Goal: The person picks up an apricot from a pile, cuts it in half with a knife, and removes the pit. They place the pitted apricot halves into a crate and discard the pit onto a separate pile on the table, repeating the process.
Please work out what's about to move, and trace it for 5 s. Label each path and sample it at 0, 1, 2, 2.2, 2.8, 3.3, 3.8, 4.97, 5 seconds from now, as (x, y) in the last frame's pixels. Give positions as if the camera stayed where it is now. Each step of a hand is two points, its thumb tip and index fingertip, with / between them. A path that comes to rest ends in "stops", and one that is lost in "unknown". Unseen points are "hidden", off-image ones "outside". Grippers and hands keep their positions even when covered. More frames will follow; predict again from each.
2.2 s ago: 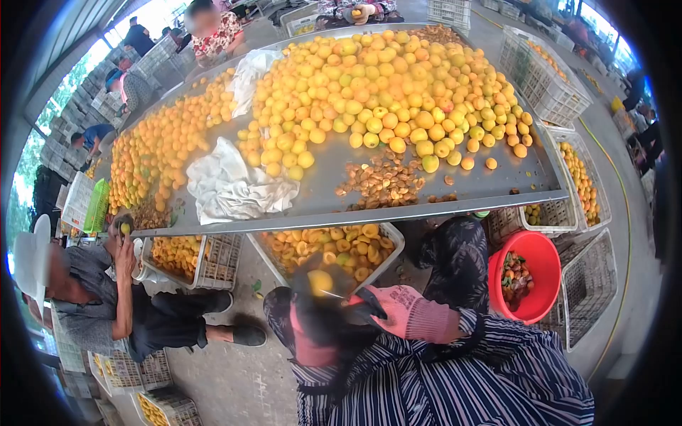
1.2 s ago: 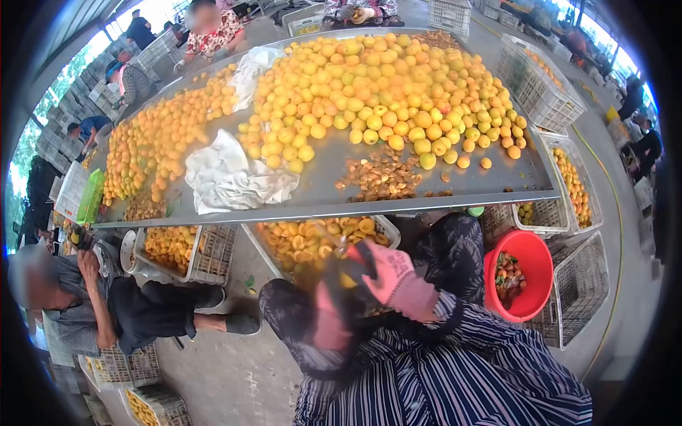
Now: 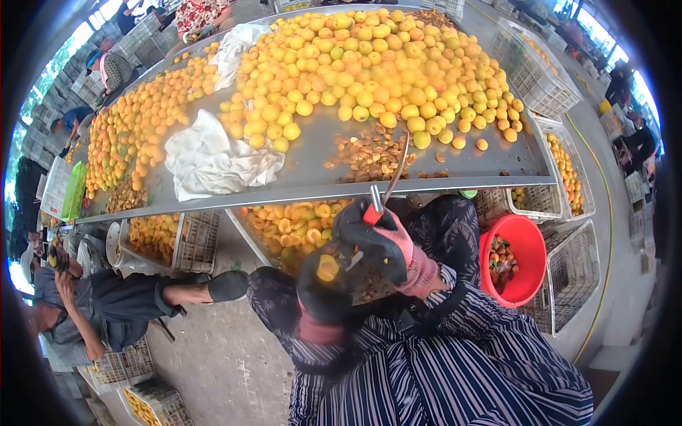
red-handled curved knife: (377, 207) (392, 243) (391, 257) (427, 205) (398, 220) (439, 126) (407, 139) (381, 246) (381, 245)
orange-yellow apricot: (327, 267) (328, 273) (347, 218) (338, 202) (345, 169) (352, 210) hidden hidden hidden
greenish-yellow apricot: (422, 140) (422, 140) (422, 140) (422, 140) (422, 140) (422, 140) (385, 161) (352, 258) (353, 259)
left hand: (308, 258)/(327, 246) (344, 273)/(322, 247) (366, 225)/(353, 196) (351, 203)/(343, 177) (331, 149)/(349, 154) (367, 200)/(365, 203) (331, 222)/(343, 214) (347, 259)/(355, 231) (347, 259)/(355, 233)
right hand: (355, 231)/(348, 224) (360, 273)/(355, 242) (371, 252)/(353, 223) (391, 207)/(381, 185) (373, 215)/(365, 171) (436, 129)/(440, 123) (407, 166)/(407, 130) (407, 274)/(387, 242) (407, 274)/(386, 243)

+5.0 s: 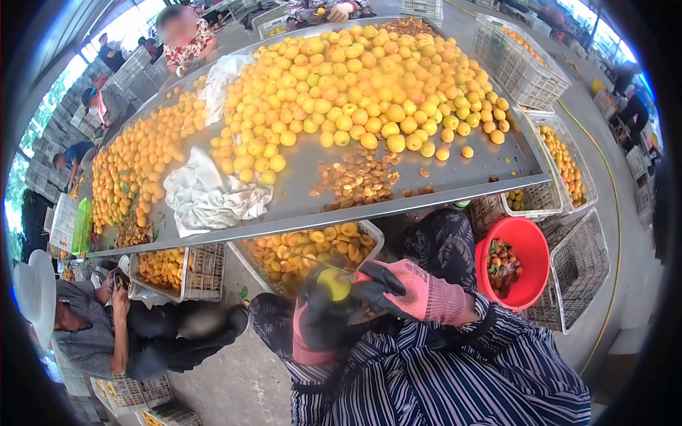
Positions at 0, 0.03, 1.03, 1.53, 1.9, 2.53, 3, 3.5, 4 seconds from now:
red-handled curved knife: (352, 275) (352, 274) (351, 291) (346, 290) (342, 292) (330, 288) (330, 291) (337, 297) (324, 246)
greenish-yellow apricot: (334, 284) (335, 285) (308, 282) (311, 284) (298, 274) (298, 273) (290, 275) (295, 277) (325, 276)
left hand: (317, 290)/(330, 262) (317, 290)/(330, 264) (293, 295)/(302, 260) (317, 292)/(313, 259) (276, 276)/(299, 250) (282, 279)/(300, 255) (264, 275)/(293, 255) (277, 277)/(306, 263) (319, 273)/(329, 258)
right hand: (379, 300)/(357, 271) (379, 300)/(357, 271) (381, 310)/(354, 289) (370, 307)/(346, 286) (362, 312)/(345, 292) (345, 301)/(344, 283) (345, 309)/(341, 285) (341, 307)/(326, 293) (338, 268)/(340, 235)

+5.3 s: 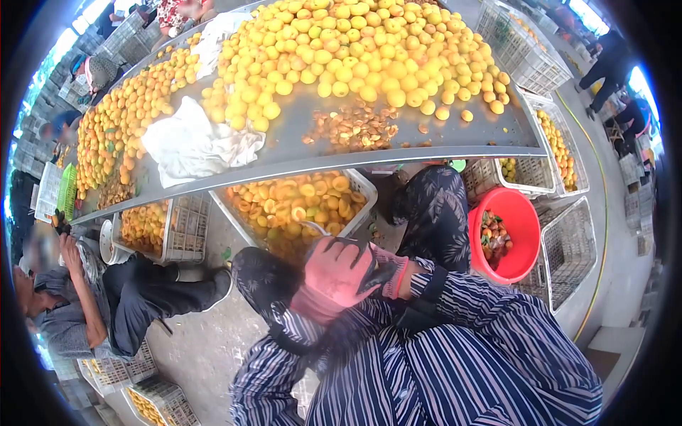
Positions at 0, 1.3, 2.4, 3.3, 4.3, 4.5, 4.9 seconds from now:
red-handled curved knife: (324, 233) (386, 219) (378, 234) (387, 204) (378, 168) (428, 99) (403, 132)
greenish-yellow apricot: hidden (323, 251) (307, 256) (323, 250) (340, 134) (355, 134) (357, 133)
left hand: (369, 284)/(370, 246) (337, 232)/(350, 212) (291, 241)/(314, 229) (343, 239)/(336, 221) (350, 135)/(343, 128) (369, 133)/(365, 105) (373, 132)/(373, 114)
right hand: (360, 278)/(351, 260) (372, 212)/(350, 208) (352, 253)/(344, 232) (362, 228)/(347, 218) (365, 161)/(353, 132) (404, 102)/(382, 104) (379, 134)/(372, 116)

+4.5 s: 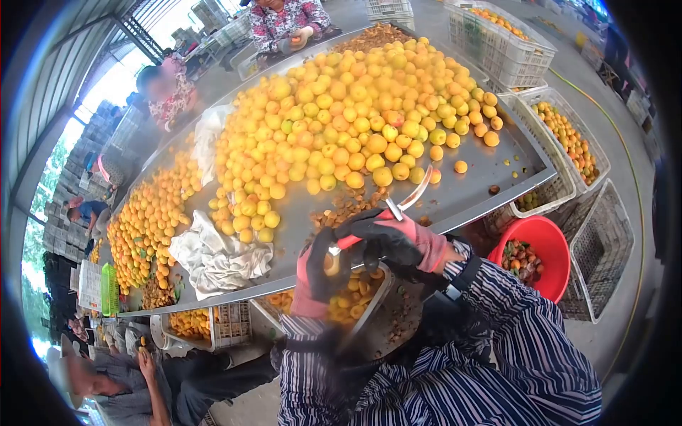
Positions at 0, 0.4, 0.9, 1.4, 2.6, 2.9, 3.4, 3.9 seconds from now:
red-handled curved knife: (390, 212) (381, 240) (390, 204) (363, 237) (380, 199) (403, 178) (307, 183) (313, 196)
greenish-yellow apricot: (331, 263) (339, 252) (337, 247) (325, 231) (322, 238) (321, 240) (311, 311) hidden
left hand: (346, 255)/(334, 231) (354, 245)/(350, 226) (352, 240)/(336, 214) (307, 211)/(324, 214) (330, 218)/(329, 223) (313, 223)/(326, 227) (313, 309)/(316, 298) (312, 313)/(315, 308)
right hand: (363, 232)/(346, 232) (356, 252)/(347, 233) (370, 216)/(356, 223) (356, 248)/(343, 229) (361, 204)/(364, 200) (380, 182)/(382, 171) (313, 190)/(308, 184) (320, 197)/(310, 185)

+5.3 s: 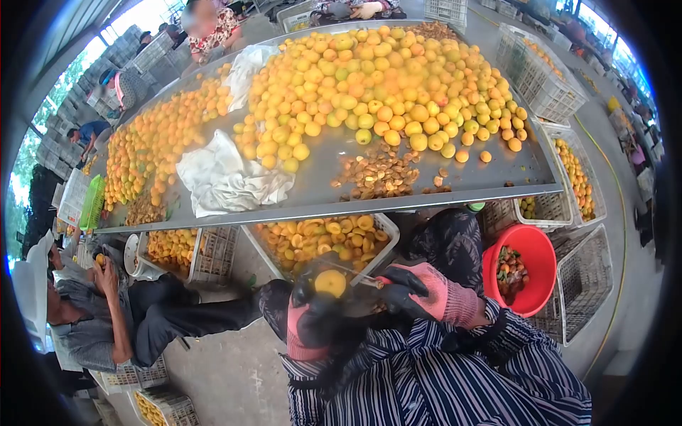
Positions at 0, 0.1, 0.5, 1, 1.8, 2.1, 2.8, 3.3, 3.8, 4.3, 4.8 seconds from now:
red-handled curved knife: (374, 280) (369, 285) (355, 295) (352, 301) (344, 281) (343, 275) (344, 269) (346, 271) (346, 275) (350, 279) (335, 239)
golden-yellow apricot: (330, 283) (327, 287) (308, 292) (314, 300) (309, 266) (313, 258) (322, 257) (316, 252) (320, 259) (313, 264) (326, 263)
left hand: (319, 287)/(325, 260) (321, 292)/(322, 264) (291, 297)/(305, 269) (285, 312)/(317, 271) (288, 269)/(307, 245) (297, 259)/(314, 238) (299, 259)/(323, 243) (296, 250)/(319, 235) (303, 250)/(332, 244) (290, 259)/(320, 246) (346, 260)/(340, 246)
right hand: (401, 301)/(381, 278) (396, 304)/(374, 284) (378, 313)/(360, 297) (369, 317)/(353, 303) (361, 298)/(347, 280) (362, 296)/(351, 277) (362, 283)/(350, 270) (362, 287)/(351, 269) (357, 296)/(355, 271) (350, 289)/(339, 282) (341, 264)/(350, 236)

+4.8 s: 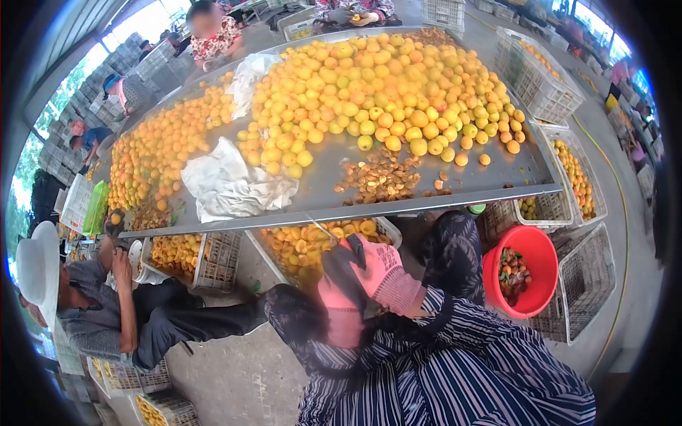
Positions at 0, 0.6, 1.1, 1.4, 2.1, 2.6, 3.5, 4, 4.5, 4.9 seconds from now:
red-handled curved knife: (339, 241) (362, 216) (323, 248) (335, 226) (401, 258) (401, 288) (423, 209) (422, 182) (418, 138) (386, 135)
golden-yellow apricot: (330, 265) (344, 263) (335, 276) (346, 278) (331, 279) (334, 266) (375, 224) (374, 181) (355, 234) hidden
left hand: (350, 262)/(344, 248) (320, 263)/(331, 255) (344, 267)/(334, 251) (338, 271)/(348, 261) (327, 269)/(338, 259) (332, 263)/(333, 249) (393, 235)/(383, 199) (385, 169)/(385, 170) (362, 218)/(368, 226) (320, 254)/(317, 249)
right hand: (344, 265)/(353, 238) (373, 229)/(362, 228) (331, 259)/(330, 247) (344, 242)/(346, 220) (375, 278)/(366, 260) (363, 284)/(354, 265) (398, 220)/(386, 214) (395, 192)/(395, 177) (411, 142)/(415, 135) (390, 145)/(397, 135)

